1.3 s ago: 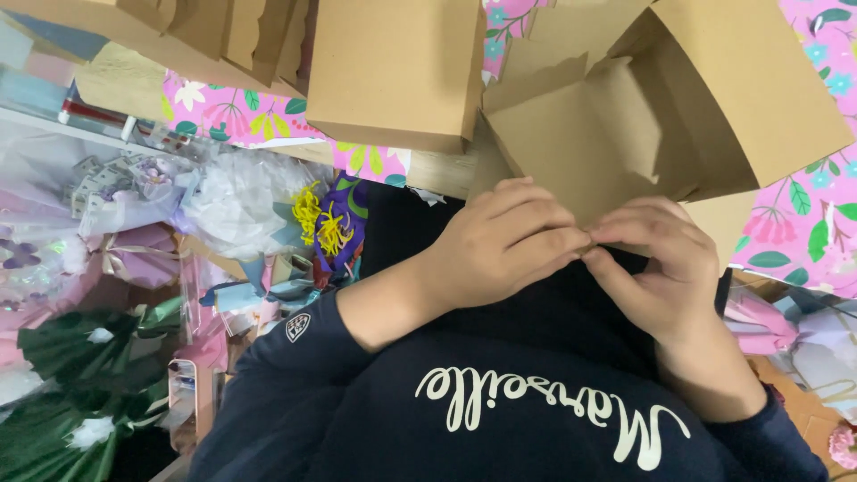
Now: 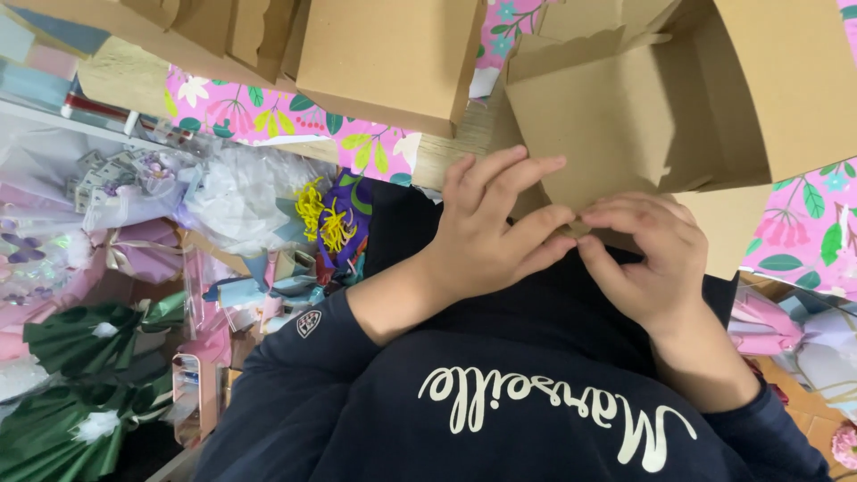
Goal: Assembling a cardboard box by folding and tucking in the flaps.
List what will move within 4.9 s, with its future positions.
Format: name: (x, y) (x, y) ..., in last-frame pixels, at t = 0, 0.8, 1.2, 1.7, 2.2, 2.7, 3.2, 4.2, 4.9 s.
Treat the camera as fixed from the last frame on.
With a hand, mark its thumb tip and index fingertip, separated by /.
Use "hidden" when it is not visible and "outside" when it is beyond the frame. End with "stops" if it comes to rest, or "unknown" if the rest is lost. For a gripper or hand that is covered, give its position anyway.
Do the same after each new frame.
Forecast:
brown cardboard box with scalloped lid: (683, 100) (681, 99) (701, 132) (696, 132) (700, 133) (704, 134) (700, 144) (704, 133) (707, 130)
left hand: (576, 232)/(558, 214) (569, 228)/(569, 231) (565, 213)/(566, 225) (571, 205)/(569, 214) (564, 214)/(566, 211) (572, 204)/(567, 204) (580, 199)/(562, 211) (588, 198)/(568, 205) (591, 197)/(572, 209)
right hand: (582, 224)/(586, 219) (585, 217)/(583, 217) (593, 223)/(588, 228) (595, 217)/(591, 227) (592, 213)/(592, 230) (592, 204)/(578, 219) (602, 220)/(594, 213) (591, 208)/(599, 231) (606, 205)/(600, 214)

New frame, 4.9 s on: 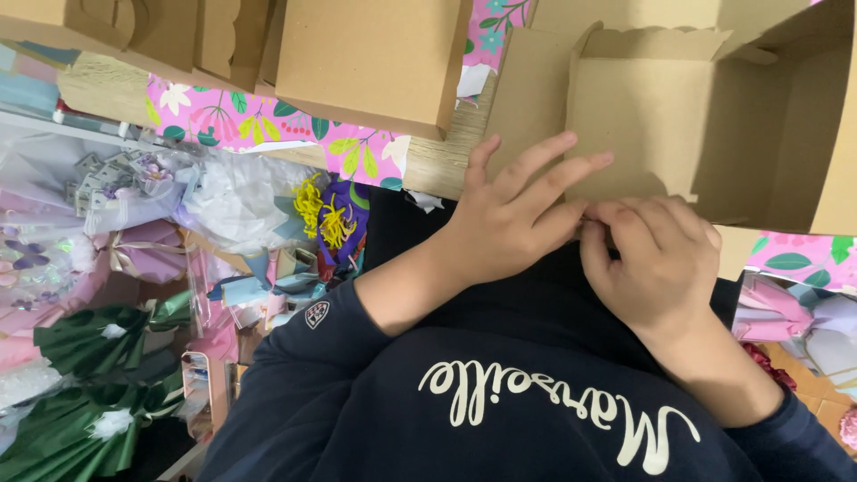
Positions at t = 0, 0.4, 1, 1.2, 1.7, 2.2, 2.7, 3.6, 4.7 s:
brown cardboard box with scalloped lid: (710, 129) (718, 126) (714, 145) (712, 144) (716, 148) (717, 144) (719, 149) (679, 216) (688, 186)
left hand: (587, 202)/(568, 213) (579, 205)/(582, 210) (568, 190)/(561, 200) (574, 192)/(562, 200) (560, 180)/(561, 201) (584, 191)/(565, 199) (573, 197)/(572, 205) (579, 374)/(645, 281) (676, 351)/(703, 270)
right hand: (604, 206)/(598, 216) (603, 199)/(596, 196) (599, 195)/(589, 190) (593, 213)/(594, 202) (594, 202)/(589, 208) (593, 205)/(595, 207) (605, 212)/(597, 206) (805, 100)/(771, 89) (699, 262)/(757, 236)

